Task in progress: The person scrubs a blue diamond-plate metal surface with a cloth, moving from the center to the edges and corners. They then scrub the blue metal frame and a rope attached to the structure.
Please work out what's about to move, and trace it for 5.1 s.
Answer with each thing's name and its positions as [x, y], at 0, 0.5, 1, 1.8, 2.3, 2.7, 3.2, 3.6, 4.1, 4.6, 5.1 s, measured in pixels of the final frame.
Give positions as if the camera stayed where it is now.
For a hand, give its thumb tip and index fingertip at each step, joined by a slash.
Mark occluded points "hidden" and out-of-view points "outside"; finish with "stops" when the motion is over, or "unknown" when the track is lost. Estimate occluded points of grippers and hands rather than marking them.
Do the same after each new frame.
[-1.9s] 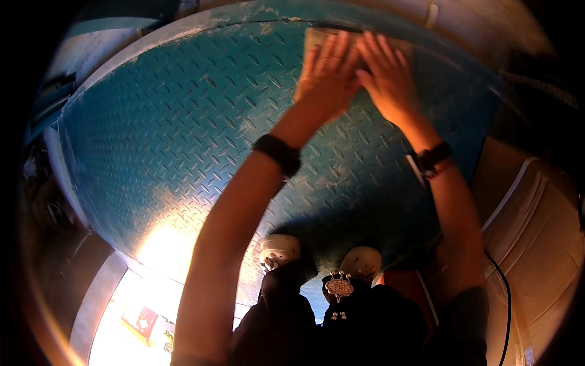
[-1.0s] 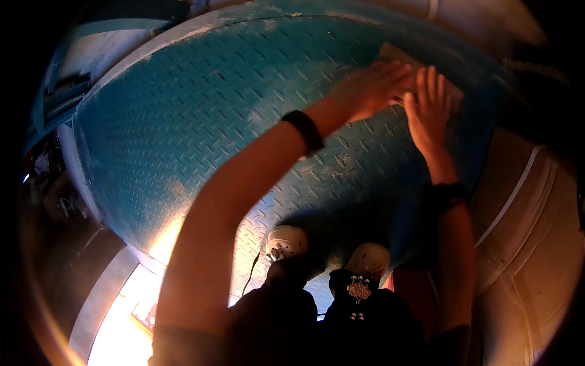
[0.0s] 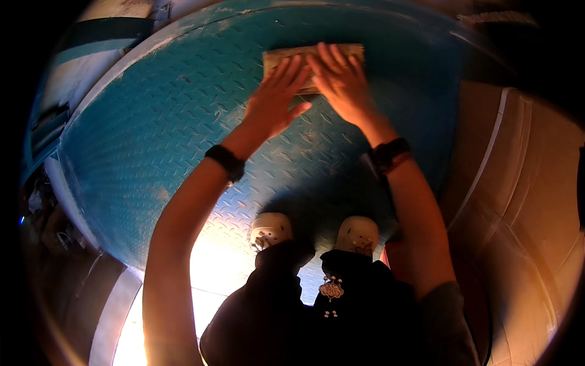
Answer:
folded brown cloth: [314, 67] [425, 111] [274, 88] [332, 94] [417, 131] [365, 107] [254, 124] [281, 123] [403, 123] [404, 128] [277, 126]
left hand: [314, 107]/[308, 67] [408, 145]/[426, 113] [268, 132]/[263, 92] [333, 135]/[328, 93] [405, 165]/[419, 130] [342, 145]/[353, 106] [252, 162]/[242, 131] unknown
right hand: [315, 80]/[312, 56] [427, 126]/[435, 107] [268, 114]/[258, 88] [340, 114]/[333, 93] [417, 147]/[425, 128] [356, 131]/[358, 107] [260, 152]/[246, 137] [298, 147]/[278, 135] [410, 153]/[406, 130] [399, 144]/[406, 123] [268, 145]/[264, 124]

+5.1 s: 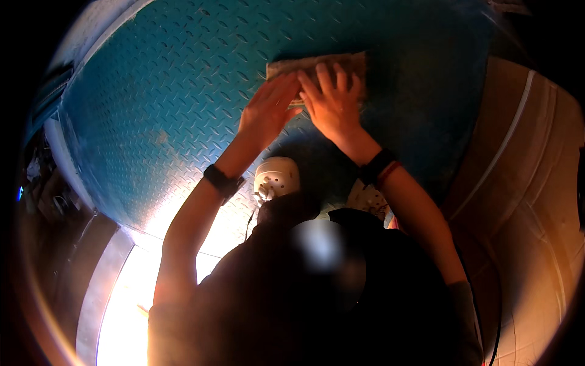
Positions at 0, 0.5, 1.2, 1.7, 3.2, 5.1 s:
folded brown cloth: [317, 79] [301, 112] [302, 114] [307, 114] [421, 137] [271, 160]
left hand: [300, 112]/[302, 81] [288, 154]/[285, 126] [297, 156]/[291, 124] [302, 154]/[295, 118] [408, 164]/[420, 136] [267, 192]/[261, 167]
right hand: [305, 95]/[304, 74] [298, 134]/[290, 116] [303, 127]/[291, 112] [312, 125]/[293, 110] [417, 146]/[427, 129] [277, 181]/[267, 167]

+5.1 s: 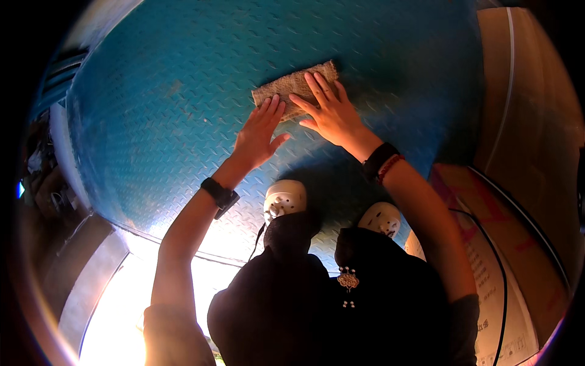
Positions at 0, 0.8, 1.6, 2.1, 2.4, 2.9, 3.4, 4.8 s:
folded brown cloth: [296, 91] [430, 102] [452, 104] [440, 128] [437, 132] [397, 113] [286, 127] [413, 142]
left hand: [288, 135]/[283, 103] [410, 124]/[419, 99] [429, 126]/[449, 102] [414, 145]/[435, 123] [406, 147]/[430, 126] [371, 138]/[382, 108] [275, 167]/[268, 138] [395, 169]/[407, 143]
right hand: [301, 119]/[292, 95] [427, 119]/[431, 102] [452, 99]/[469, 102] [438, 118]/[458, 128] [432, 121]/[453, 131] [377, 108]/[409, 101] [281, 153]/[288, 122] [401, 160]/[423, 144]

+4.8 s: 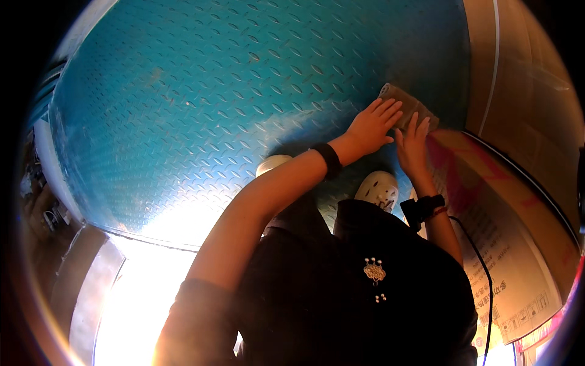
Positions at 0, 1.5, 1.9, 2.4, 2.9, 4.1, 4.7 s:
folded brown cloth: [406, 110] [352, 124] [393, 119] [390, 121] [391, 116] [395, 150] [390, 155]
left hand: [390, 138]/[401, 111] [330, 149]/[339, 125] [367, 141]/[385, 120] [350, 142]/[366, 116] [364, 135]/[367, 110] [360, 174]/[376, 150] [378, 168]/[392, 155]
right hand: [395, 129]/[416, 113] [370, 145]/[369, 130] [400, 148]/[404, 131] [398, 155]/[396, 128] [401, 143]/[401, 116] [397, 177]/[412, 155] [389, 163]/[402, 145]

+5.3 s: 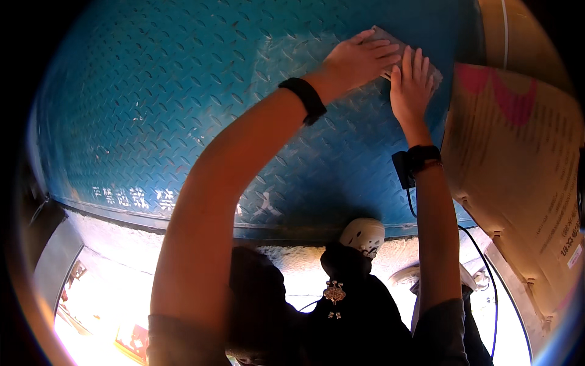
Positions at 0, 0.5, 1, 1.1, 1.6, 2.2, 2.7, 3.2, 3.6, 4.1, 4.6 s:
folded brown cloth: [402, 59] [282, 47] [271, 57] [274, 52] [273, 58] [409, 102] [391, 114] [223, 113] [210, 133] [367, 116] [393, 137]
left hand: [379, 71]/[396, 56] [265, 69]/[275, 45] [261, 81]/[262, 52] [263, 80]/[264, 49] [273, 84]/[268, 53] [400, 130]/[407, 100] [368, 135]/[381, 106] [212, 149]/[210, 124] [202, 164]/[197, 140] [353, 145]/[357, 115] [372, 167]/[382, 133]
right hand: [394, 68]/[406, 49] [279, 56]/[277, 28] [269, 68]/[265, 38] [266, 68]/[267, 41] [272, 73]/[272, 42] [404, 114]/[415, 93] [379, 125]/[396, 103] [218, 142]/[217, 105] [207, 159]/[202, 124] [363, 130]/[371, 102] [386, 150]/[399, 128]

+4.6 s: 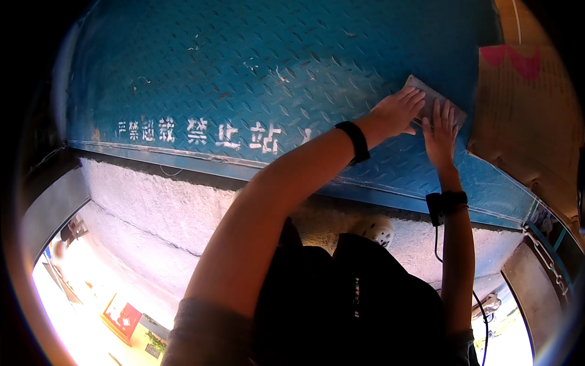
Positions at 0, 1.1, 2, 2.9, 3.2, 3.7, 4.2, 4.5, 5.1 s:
folded brown cloth: [430, 105] [291, 93] [431, 136] [295, 133] [396, 139] [426, 168] [282, 139] [275, 142] [369, 160]
left hand: [410, 133]/[420, 99] [282, 137]/[277, 99] [407, 161]/[421, 128] [282, 174]/[283, 140] [372, 172]/[385, 141] [397, 190]/[418, 166] [261, 168]/[266, 139] [262, 175]/[261, 144] [346, 197]/[361, 166]
right hand: [423, 118]/[435, 100] [280, 125]/[289, 88] [420, 144]/[438, 129] [291, 165]/[298, 130] [382, 163]/[399, 136] [406, 183]/[431, 166] [266, 181]/[275, 142] [266, 185]/[267, 149] [354, 201]/[362, 171]

